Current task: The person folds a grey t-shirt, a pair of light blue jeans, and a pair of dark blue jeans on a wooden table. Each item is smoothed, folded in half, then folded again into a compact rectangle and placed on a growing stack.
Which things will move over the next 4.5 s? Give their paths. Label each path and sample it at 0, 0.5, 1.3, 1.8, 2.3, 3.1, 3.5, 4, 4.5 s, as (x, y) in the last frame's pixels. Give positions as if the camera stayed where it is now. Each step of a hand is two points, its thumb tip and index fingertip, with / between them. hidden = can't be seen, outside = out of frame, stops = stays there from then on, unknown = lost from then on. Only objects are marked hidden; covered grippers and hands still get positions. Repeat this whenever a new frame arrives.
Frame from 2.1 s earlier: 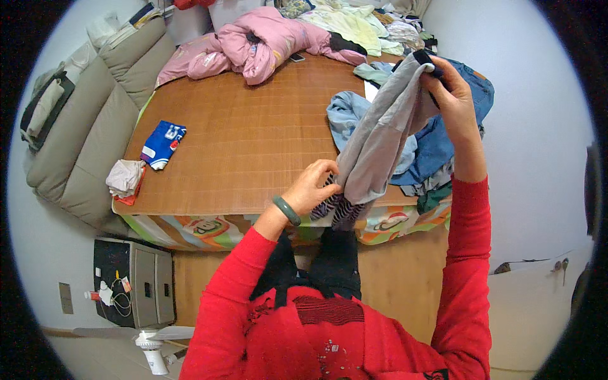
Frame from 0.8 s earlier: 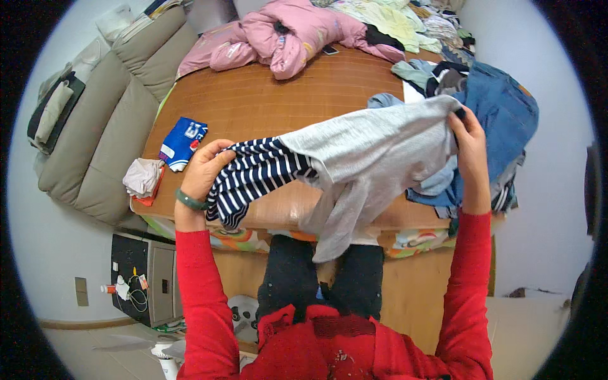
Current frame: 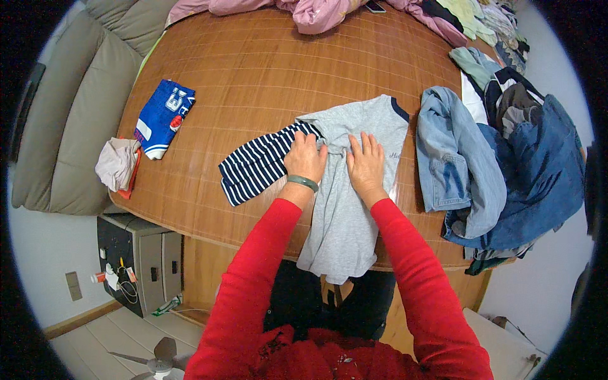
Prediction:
grey t-shirt with navy striped sleeves: (340, 176) (341, 176) (339, 177) (339, 178) (338, 176) (339, 177) (339, 178) (339, 176) (354, 174)
left hand: (326, 145)/(312, 142) (329, 140)/(318, 140) (307, 146)/(302, 146) (315, 130)/(302, 132) (247, 158)/(229, 154) (229, 164)/(218, 162) (215, 153)/(206, 142) (226, 178)/(213, 182) (216, 169)/(214, 157)
right hand: (350, 153)/(354, 136) (349, 153)/(353, 136) (348, 153)/(352, 138) (348, 153)/(353, 137) (349, 153)/(355, 136) (352, 152)/(356, 135) (352, 152)/(356, 135) (350, 152)/(355, 136) (305, 172)/(304, 151)

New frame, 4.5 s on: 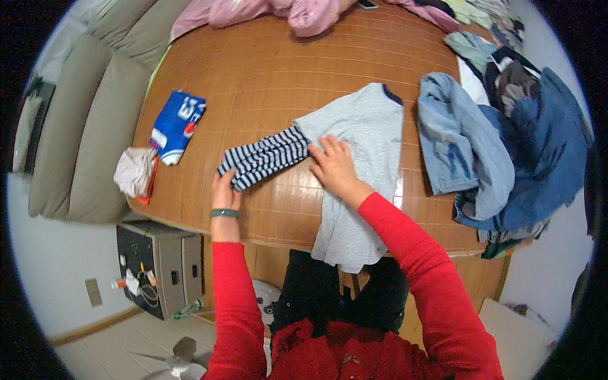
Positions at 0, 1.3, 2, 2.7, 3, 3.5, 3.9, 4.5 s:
grey t-shirt with navy striped sleeves: (361, 163) (357, 174) (356, 180) (357, 185) (357, 178) (354, 185) (354, 190) (358, 186)
left hand: (230, 168)/(228, 158) (344, 129)/(339, 109) (338, 158)/(348, 136) (320, 204)/(321, 197) (306, 229)/(302, 227) (306, 228)/(306, 226) (313, 234)/(315, 224) (319, 222)/(324, 216)
right hand: (314, 165)/(311, 146) (380, 162)/(398, 151) (388, 218)/(389, 204) (382, 249)/(389, 236) (336, 258)/(337, 245) (387, 213)/(383, 208) (340, 245)/(338, 233) (372, 244)/(378, 234)

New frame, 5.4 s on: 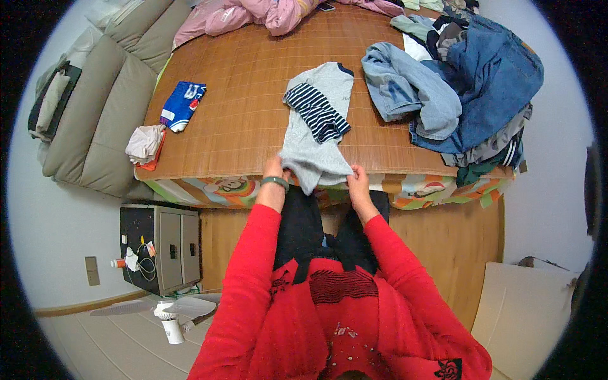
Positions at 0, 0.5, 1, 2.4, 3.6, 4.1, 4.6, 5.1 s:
grey t-shirt with navy striped sleeves: (317, 123) (317, 124) (319, 127) (320, 126) (313, 62) (302, 49) (306, 38) (320, 23)
left hand: (279, 155)/(283, 152) (290, 172)/(294, 166) (280, 178)/(280, 177) (283, 177)/(281, 173) (266, 32)/(271, 35) outside outside (262, 32)/(264, 30)
right hand: (346, 170)/(348, 166) (310, 198)/(322, 184) (336, 186)/(339, 180) (347, 182)/(347, 172) (353, 27)/(351, 25) outside outside (366, 30)/(366, 24)

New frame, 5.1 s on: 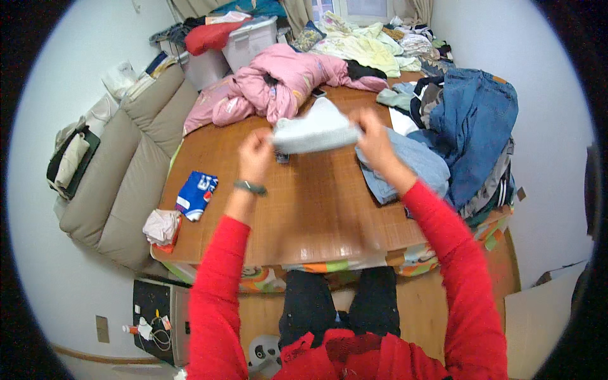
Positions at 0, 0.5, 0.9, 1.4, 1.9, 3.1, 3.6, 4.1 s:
grey t-shirt with navy striped sleeves: (315, 128) (327, 201) (326, 198) (329, 200) (326, 194) (325, 201) stops
left hand: (267, 139)/(269, 137) (299, 255)/(300, 255) (311, 207)/(310, 208) (307, 194)/(304, 194) (327, 222)/(325, 209) (278, 157)/(266, 162) (253, 177)/(254, 180) (244, 168)/(242, 166)
right hand: (354, 129)/(353, 122) (353, 263)/(357, 257) (329, 239)/(332, 225) (332, 248)/(332, 231) (332, 207)/(331, 196) (333, 182)/(339, 172) stops

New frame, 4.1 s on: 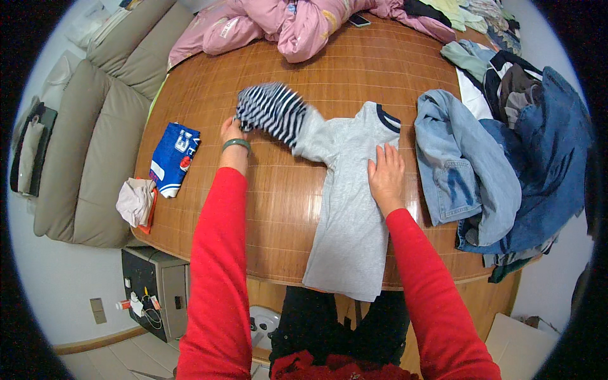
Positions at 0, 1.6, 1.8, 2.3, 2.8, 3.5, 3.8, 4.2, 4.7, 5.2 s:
left hand: (239, 118)/(236, 115) (264, 124)/(256, 126) (233, 132)/(238, 129) (281, 102)/(285, 94) (381, 172)/(382, 155) (332, 156)/(331, 140) (261, 145)/(249, 149) (254, 131)/(242, 132) (263, 113)/(258, 107) (352, 189)/(360, 169)
right hand: (372, 162)/(381, 147) (375, 162)/(383, 149) (374, 162)/(382, 148) (372, 162)/(381, 148) (370, 165)/(379, 148) (398, 193)/(403, 180) (377, 192)/(385, 173) (374, 192)/(377, 182) (391, 187)/(388, 181) (391, 191)/(391, 182)

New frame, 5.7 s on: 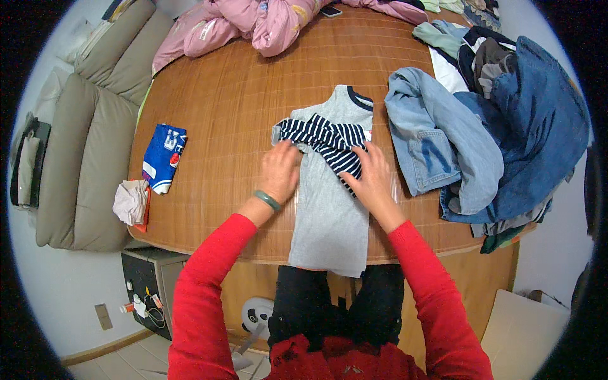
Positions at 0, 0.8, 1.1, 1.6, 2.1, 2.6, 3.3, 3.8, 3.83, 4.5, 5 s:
grey t-shirt with navy striped sleeves: (331, 179) (335, 179) (333, 179) (336, 180) (333, 186) (334, 185) (337, 165) (336, 160) (337, 162) (353, 180) (345, 179)
left hand: (295, 171)/(297, 151) (324, 162)/(316, 153) (313, 171)/(314, 166) (329, 169)/(327, 148) (286, 213)/(298, 199) (294, 231)/(308, 225) (305, 191)/(301, 175) (326, 210)/(331, 190) (326, 212)/(330, 193) (365, 170)/(365, 149) (335, 166)/(318, 148)
right hand: (346, 174)/(357, 150) (368, 165)/(372, 163) (346, 216)/(350, 213) (340, 220)/(342, 220) (356, 225)/(348, 214) (359, 249)/(342, 237) (356, 200)/(356, 191) (355, 215)/(373, 187) (354, 223)/(372, 190) (382, 180)/(380, 177) (366, 179)/(381, 167)

